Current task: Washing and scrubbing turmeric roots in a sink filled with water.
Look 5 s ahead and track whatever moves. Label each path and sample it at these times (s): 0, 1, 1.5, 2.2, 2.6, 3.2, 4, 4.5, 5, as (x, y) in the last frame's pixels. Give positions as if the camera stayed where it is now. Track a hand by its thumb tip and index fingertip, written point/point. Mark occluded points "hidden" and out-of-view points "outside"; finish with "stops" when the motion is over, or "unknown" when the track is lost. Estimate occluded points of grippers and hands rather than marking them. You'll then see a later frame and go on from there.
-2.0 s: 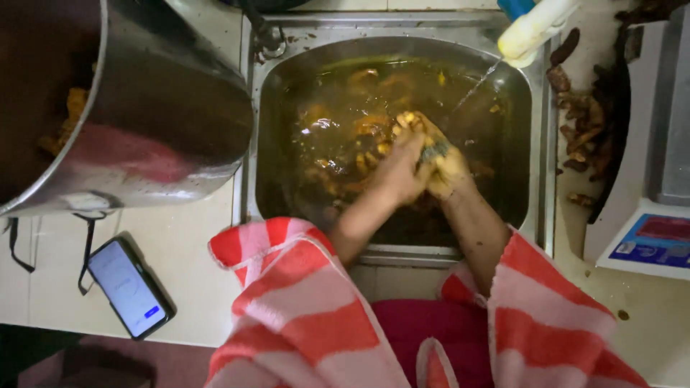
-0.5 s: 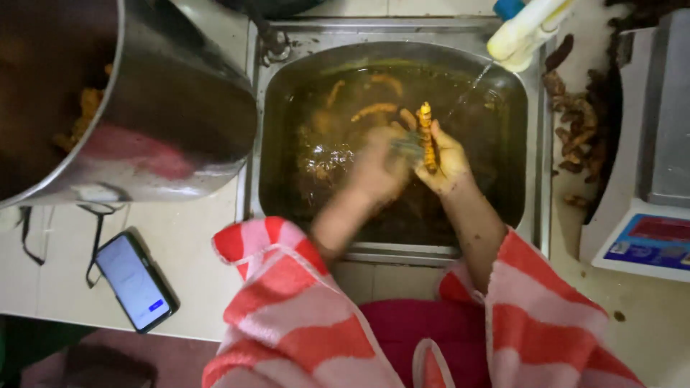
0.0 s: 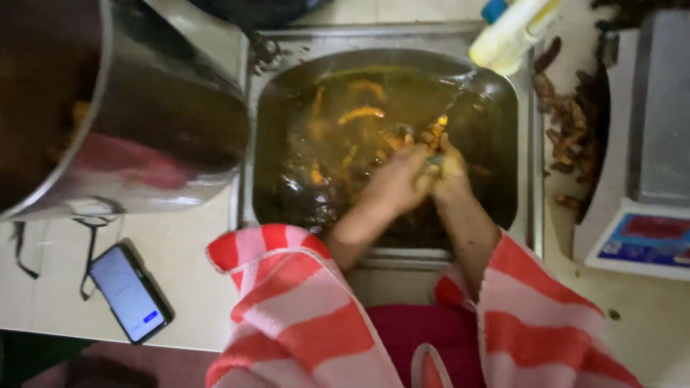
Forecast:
dark green scouring pad: (432, 163) (406, 146) (372, 140) (393, 144) (380, 139) (365, 142) (377, 140) (375, 145) (364, 131)
long curved turmeric root: (437, 134) (436, 144) (431, 144) (404, 168) (402, 165) (403, 162) (394, 167) (399, 166) (411, 158)
left hand: (432, 176)/(432, 153) (411, 159)/(406, 139) (376, 151)/(365, 137) (404, 149)/(392, 139) (386, 142)/(383, 131) (377, 144)/(366, 135) (375, 132)/(375, 129) (378, 130)/(379, 134) (362, 136)/(363, 146)
right hand: (441, 132)/(433, 134) (437, 130)/(428, 135) (445, 126)/(444, 120) (391, 177)/(402, 171) (388, 167)/(403, 168) (391, 169)/(403, 159) (381, 175)/(393, 167) (384, 174)/(405, 177) (393, 161)/(417, 172)

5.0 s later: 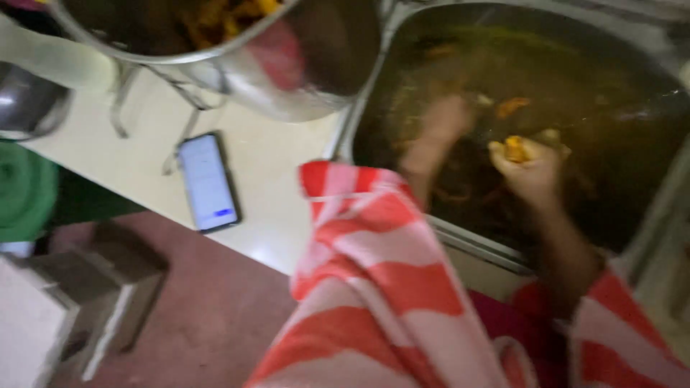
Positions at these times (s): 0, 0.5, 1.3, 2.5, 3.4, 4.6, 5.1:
dark green scouring pad: (474, 105) (489, 113) (516, 107) (476, 101) (553, 141) (554, 93) (456, 117)
long curved turmeric root: (516, 150) (507, 160) (515, 155) (539, 143) hidden (528, 147) (518, 155)
left hand: (471, 110)/(465, 120) (505, 100)/(490, 103) (532, 107)/(522, 101) (477, 111)/(465, 89) (536, 154)/(528, 147) (562, 102)/(542, 89) (465, 125)/(461, 107)
right hand: (494, 146)/(518, 167) (483, 159)/(499, 170) (541, 126)/(510, 153) (561, 129)/(536, 142) (538, 126)/(521, 136) (547, 129)/(522, 132) (540, 125)/(524, 124)

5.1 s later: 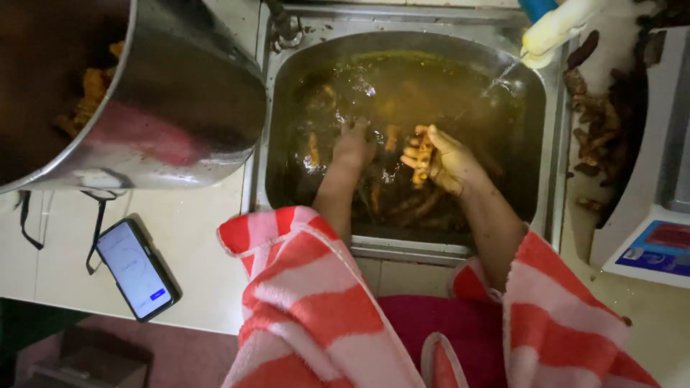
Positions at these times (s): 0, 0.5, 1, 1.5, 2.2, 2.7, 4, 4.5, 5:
dark green scouring pad: (367, 135) (450, 146) (441, 128) (433, 138) (448, 171) (438, 152) (415, 134) (435, 137) (352, 109)
long curved turmeric root: (422, 156) (423, 171) (425, 187) (425, 187) (447, 150) (444, 162) (423, 154) (422, 143) (421, 132)
left hand: (376, 139)/(367, 124) (448, 150)/(441, 135) (441, 138)/(431, 122) (431, 146)/(423, 133) (446, 179)/(437, 158) (438, 165)/(435, 141) (413, 143)/(408, 128) (426, 146)/(434, 125) (356, 121)/(353, 100)
right hand: (429, 126)/(418, 128) (447, 126)/(418, 130) (434, 133)/(418, 148) (431, 129)/(423, 134) (455, 126)/(441, 140) (460, 114)/(445, 132) (429, 126)/(415, 146) (428, 120)/(416, 136) (437, 121)/(423, 136)

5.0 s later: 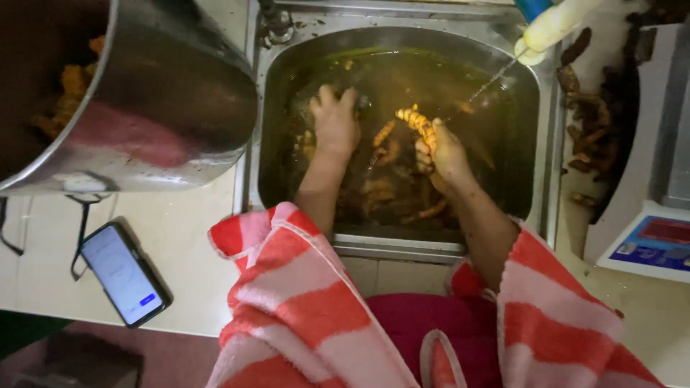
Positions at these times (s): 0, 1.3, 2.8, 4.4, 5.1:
dark green scouring pad: (350, 105) (435, 120) (426, 113) (362, 111) (322, 138)
long curved turmeric root: (420, 127) (391, 118) (415, 158) (403, 130) (395, 128)
left hand: (354, 116)/(351, 95) (443, 136)/(434, 127) (423, 126)/(422, 109) (370, 115)/(356, 103) (333, 142)/(321, 129)
right hand: (436, 117)/(422, 132) (414, 129)/(408, 141) (415, 139)/(415, 152) (407, 140)/(408, 127) (392, 138)/(392, 118)

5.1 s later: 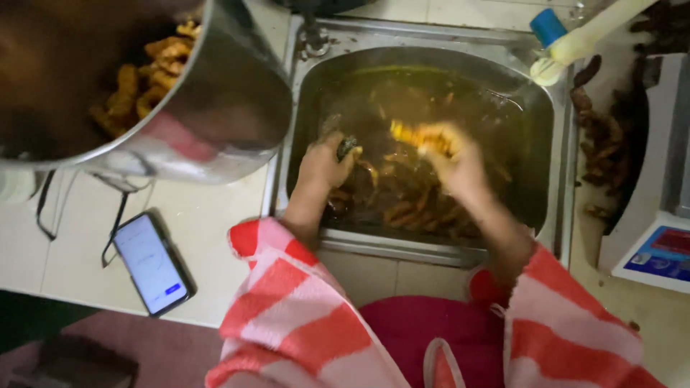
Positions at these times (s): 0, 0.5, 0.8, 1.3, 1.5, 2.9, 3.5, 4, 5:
dark green scouring pad: (346, 147) (325, 138) (329, 135) hidden hidden (424, 128) (369, 136) (459, 111) (379, 128)
thick knobby turmeric root: hidden hidden hidden (387, 163) (443, 168) (439, 168) (443, 159) (447, 159) (455, 151)
left hand: (357, 151)/(345, 138) (336, 136)/(321, 129) (322, 126)/(318, 128) (347, 165)/(341, 150) (363, 179)/(352, 170) (439, 136)/(421, 127) (393, 147)/(375, 129) (463, 128)/(450, 109) (388, 139)/(374, 120)

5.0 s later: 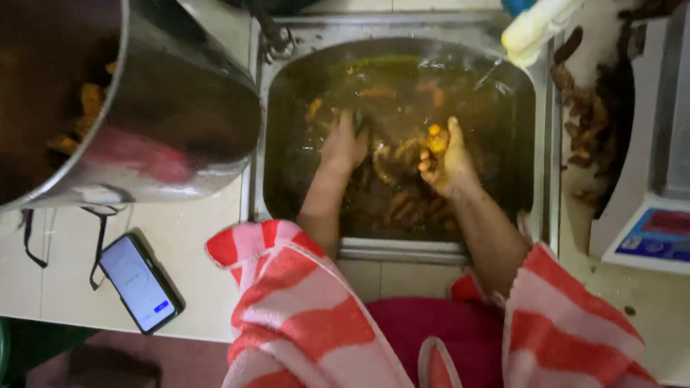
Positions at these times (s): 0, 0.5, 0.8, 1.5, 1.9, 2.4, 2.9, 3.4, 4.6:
dark green scouring pad: (359, 123) (409, 134) (431, 141) (369, 135) (409, 128) (423, 138) (436, 147) (427, 152) (425, 136)
thick knobby turmeric root: (436, 141) (444, 135) (435, 154) (433, 144) (437, 147) (435, 145) (440, 160) (435, 168) hidden
left hand: (370, 134)/(354, 115) (404, 143)/(419, 129) (424, 148)/(437, 128) (373, 139)/(379, 127) (433, 126)/(409, 120) (362, 137)/(366, 124) (429, 149)/(439, 137) (425, 170)/(439, 143) (426, 143)/(421, 133)
right hand: (451, 118)/(430, 137) (459, 124)/(436, 141) (455, 124)/(436, 133) (445, 120)/(419, 140) (438, 134)/(424, 149) (439, 130)/(423, 141) (432, 129)/(424, 139) (428, 137)/(419, 142) (432, 130)/(421, 144)

